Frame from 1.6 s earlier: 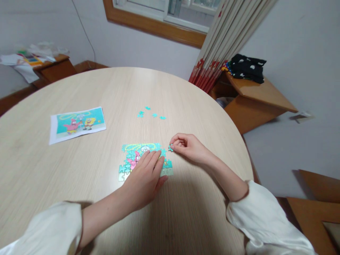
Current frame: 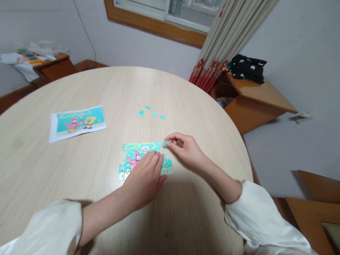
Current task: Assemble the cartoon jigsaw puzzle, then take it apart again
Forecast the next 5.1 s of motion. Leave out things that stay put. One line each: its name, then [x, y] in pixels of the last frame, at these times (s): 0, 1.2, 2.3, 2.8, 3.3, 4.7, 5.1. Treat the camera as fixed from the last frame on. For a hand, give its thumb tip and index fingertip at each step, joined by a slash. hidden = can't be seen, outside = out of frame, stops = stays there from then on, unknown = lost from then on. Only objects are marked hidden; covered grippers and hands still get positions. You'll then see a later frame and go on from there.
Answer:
turquoise puzzle piece: [165, 144] [173, 143] stops
turquoise puzzle piece: [148, 108] [148, 108] [148, 108] [148, 108] [150, 107] [122, 137] [119, 142]
left hand: [164, 173]/[166, 157] [105, 135]/[104, 141] [112, 151]/[124, 156] [110, 149]/[120, 153] [108, 148]/[117, 152] [121, 146]/[121, 138] [120, 145]/[121, 139]
right hand: [166, 143]/[164, 143] [156, 117]/[152, 114] [156, 120]/[159, 122] [156, 114]/[158, 118] [150, 110]/[148, 111] [117, 138]/[127, 140] [117, 142]/[125, 145]

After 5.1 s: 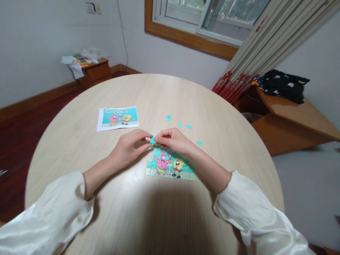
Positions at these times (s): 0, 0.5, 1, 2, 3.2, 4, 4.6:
turquoise puzzle piece: [152, 141] [153, 144] [151, 152] [151, 154] [158, 131] stops
turquoise puzzle piece: [190, 127] [190, 127] [190, 127] [190, 127] [189, 127] [171, 133] [158, 140]
left hand: [152, 143]/[153, 138] [153, 146]/[154, 144] [152, 153]/[151, 154] [152, 154]/[151, 156] [157, 132]/[158, 133] [160, 135]/[162, 130] [157, 139]/[159, 138]
right hand: [150, 140]/[156, 144] [155, 142]/[158, 149] [175, 146]/[172, 152] [175, 149]/[172, 155] [190, 129]/[187, 127] [171, 129]/[167, 131] [161, 138]/[157, 140]

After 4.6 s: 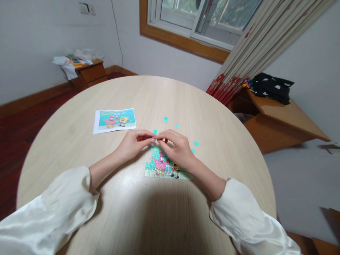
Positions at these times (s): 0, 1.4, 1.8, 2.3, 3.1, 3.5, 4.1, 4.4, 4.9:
turquoise puzzle piece: [156, 141] [169, 136] stops
turquoise puzzle piece: [197, 144] [197, 144] [197, 144] [197, 143] [176, 144] [153, 149] [152, 149] [152, 149] [178, 137]
left hand: [155, 140]/[157, 139] [147, 132]/[146, 134] [147, 132]/[146, 134] [146, 132]/[146, 134] [152, 140]/[153, 138] [150, 153]/[151, 151] [149, 151]/[149, 151] [150, 152]/[150, 152] [148, 146]/[148, 147]
right hand: [158, 139]/[154, 141] [180, 129]/[175, 125] [199, 130]/[197, 131] [197, 145]/[193, 141] [176, 143]/[176, 141] [151, 148]/[156, 148] [157, 144]/[154, 145] [150, 151]/[148, 148] [178, 135]/[177, 134]

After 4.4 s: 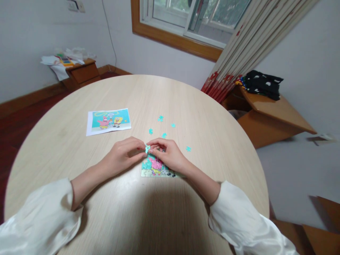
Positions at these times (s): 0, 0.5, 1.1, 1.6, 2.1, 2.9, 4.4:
turquoise puzzle piece: [148, 149] [174, 135] stops
turquoise puzzle piece: [160, 120] [160, 120] [160, 120] [161, 122] [164, 128] [147, 148] [145, 152]
left hand: [146, 152]/[146, 152] [143, 146]/[144, 147] [143, 144]/[142, 146] [141, 142]/[140, 145] [141, 142]/[140, 144] [146, 150]/[146, 149] [145, 154]/[143, 153]
right hand: [146, 151]/[144, 148] [174, 134]/[173, 133] [168, 119]/[164, 117] [162, 123]/[159, 122] [164, 128]/[161, 129] [148, 146]/[143, 136] [152, 157]/[145, 154]

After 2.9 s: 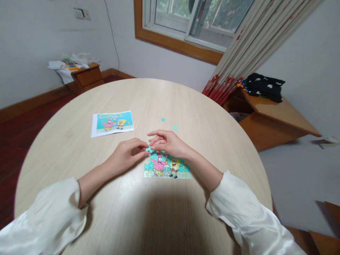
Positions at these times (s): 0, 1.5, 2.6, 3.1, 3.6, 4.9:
turquoise puzzle piece: [149, 149] [148, 153] [147, 154] [160, 146] [197, 140] hidden
left hand: [148, 151]/[148, 150] [148, 155]/[146, 154] [146, 155]/[144, 155] [151, 155]/[151, 152] [146, 148]/[147, 147] [144, 144]/[145, 145]
right hand: [150, 148]/[146, 137] [154, 158]/[148, 155] [154, 159]/[147, 156] [161, 148]/[156, 147] [194, 142]/[192, 142] [188, 152]/[189, 152]

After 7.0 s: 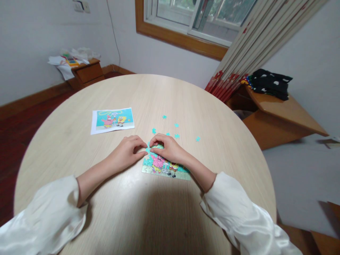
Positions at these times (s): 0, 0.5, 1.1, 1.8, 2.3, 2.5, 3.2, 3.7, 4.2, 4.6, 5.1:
left hand: [148, 152]/[147, 150] [148, 151]/[147, 149] [147, 151]/[146, 149] [148, 150]/[147, 148] [144, 148]/[150, 150] [138, 145]/[150, 147] [136, 144]/[145, 148] [137, 147]/[146, 152] [137, 146]/[147, 150] [140, 147]/[149, 153] [135, 141]/[144, 144]
right hand: [151, 150]/[150, 149] [151, 150]/[150, 149] [151, 148]/[149, 149] [151, 149]/[149, 149] [153, 147]/[152, 147] [154, 145]/[152, 145] [154, 145]/[153, 144] [154, 143]/[154, 143] [174, 136]/[172, 137] [195, 132]/[192, 134] [192, 133]/[189, 134]

